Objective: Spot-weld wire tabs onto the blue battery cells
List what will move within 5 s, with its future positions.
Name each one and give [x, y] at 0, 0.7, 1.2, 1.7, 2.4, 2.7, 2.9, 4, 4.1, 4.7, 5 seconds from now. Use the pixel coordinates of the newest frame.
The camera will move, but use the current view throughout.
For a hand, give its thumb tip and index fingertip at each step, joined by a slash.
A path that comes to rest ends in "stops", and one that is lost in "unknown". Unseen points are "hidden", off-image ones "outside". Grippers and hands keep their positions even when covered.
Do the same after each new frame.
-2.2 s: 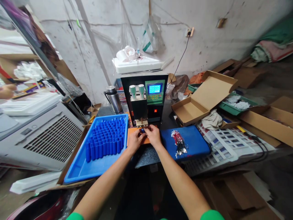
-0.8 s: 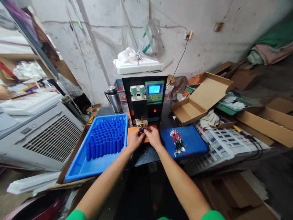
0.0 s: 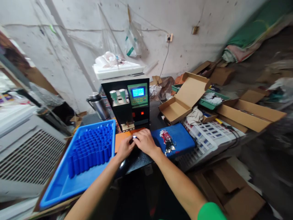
blue battery cell: [134, 139] [167, 116] [168, 117] [170, 122] stops
red and black wire with tabs: hidden hidden hidden hidden [165, 126] [171, 120] [171, 119] [142, 143] [142, 143] [129, 154] [139, 151]
left hand: [136, 140]/[137, 137] [136, 137]/[136, 136] [137, 137]/[137, 136] [137, 137]/[137, 136] [137, 137]/[137, 136] [137, 137]/[137, 136] [137, 137]/[138, 136] [140, 145]/[140, 146] [138, 144]/[138, 146] [120, 157]/[122, 154] [105, 162]/[107, 150]
right hand: [133, 138]/[132, 136] [168, 115]/[166, 116] [169, 114]/[168, 115] [167, 128]/[168, 131] [165, 125]/[165, 127] [170, 119]/[171, 121] [171, 117]/[172, 119] [145, 134]/[147, 135] [145, 134]/[146, 135] [136, 150]/[137, 151] [137, 149]/[139, 151]

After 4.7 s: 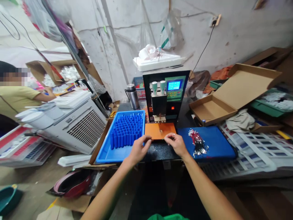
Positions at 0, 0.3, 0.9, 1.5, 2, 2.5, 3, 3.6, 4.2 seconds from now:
blue battery cell: hidden hidden [137, 140] [159, 124] [160, 125] [159, 124] [159, 124] [160, 124] [162, 125]
red and black wire with tabs: [158, 140] [167, 140] [169, 139] [174, 132] [164, 124] [162, 122] [162, 122] [163, 125] [164, 128]
left hand: [151, 140]/[152, 138] [136, 141]/[138, 132] [138, 142]/[139, 139] [162, 127]/[160, 126] [164, 127]/[163, 125] [163, 127]/[163, 123] [163, 126]/[162, 123] [164, 127]/[163, 124] [160, 134]/[160, 135]
right hand: [165, 138]/[166, 140] [166, 138]/[167, 140] [168, 137]/[168, 139] [173, 129]/[173, 131] [166, 122]/[166, 123] [162, 122]/[161, 122] [162, 121]/[161, 122] [163, 125]/[164, 128] [164, 124]/[166, 128]

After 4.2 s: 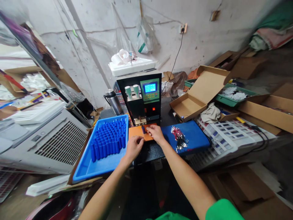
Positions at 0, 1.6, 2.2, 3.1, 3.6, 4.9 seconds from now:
left hand: [143, 139]/[144, 140] [145, 130]/[145, 131] stops

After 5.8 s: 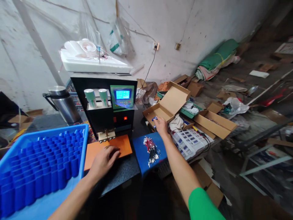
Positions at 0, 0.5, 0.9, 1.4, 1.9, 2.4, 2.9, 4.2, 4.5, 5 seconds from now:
blue battery cell: [155, 119] [154, 125] [156, 131] stops
blue battery cell: hidden hidden hidden hidden hidden hidden hidden [65, 179] [103, 153] [111, 149]
red and black wire with tabs: hidden hidden hidden [151, 139] [155, 134] [150, 139] [126, 161] [122, 178] [125, 172] [124, 151]
left hand: [119, 151]/[119, 150] [119, 151]/[118, 150] [119, 151]/[119, 150] [118, 151]/[119, 150] [118, 152]/[118, 150] [127, 155]/[127, 153] [125, 167]/[125, 168] [74, 176]/[71, 172] [107, 153]/[104, 149] [115, 151]/[114, 149]
right hand: [154, 119]/[154, 117] [151, 126]/[154, 127] [154, 130]/[153, 132] [154, 139]/[153, 140] [156, 132]/[155, 136] [151, 132]/[151, 135] [127, 151]/[127, 152] [122, 174]/[124, 176] [124, 168]/[126, 170] [124, 148]/[125, 150]

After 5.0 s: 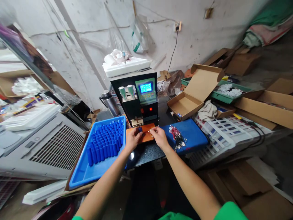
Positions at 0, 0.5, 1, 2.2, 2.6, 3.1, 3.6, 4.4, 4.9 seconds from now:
red and black wire with tabs: [150, 132] [143, 128] [142, 128] [143, 131] [144, 134] [142, 137] [148, 132] [146, 130] [142, 129]
left hand: [143, 132]/[142, 131] [143, 132]/[143, 128] [143, 132]/[143, 128] [141, 133]/[141, 130] [140, 140]/[141, 142] [140, 138]/[141, 140] [142, 139]/[145, 131] [143, 132]/[143, 131] [143, 133]/[143, 130]
right hand: [150, 129]/[151, 131] [142, 126]/[142, 128] [141, 126]/[141, 129] [143, 129]/[146, 133] [144, 128]/[147, 132] [141, 137]/[142, 137] [147, 129]/[148, 131] [147, 127]/[149, 129] [142, 126]/[143, 129]

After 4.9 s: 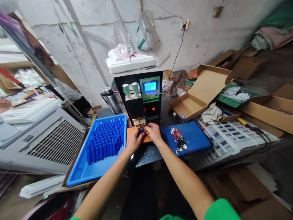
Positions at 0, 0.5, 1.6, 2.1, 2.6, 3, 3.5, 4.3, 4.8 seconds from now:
blue battery cell: [141, 130] [141, 130] [141, 130] [141, 131] [141, 131] [145, 130] [182, 106] [179, 112] [179, 112]

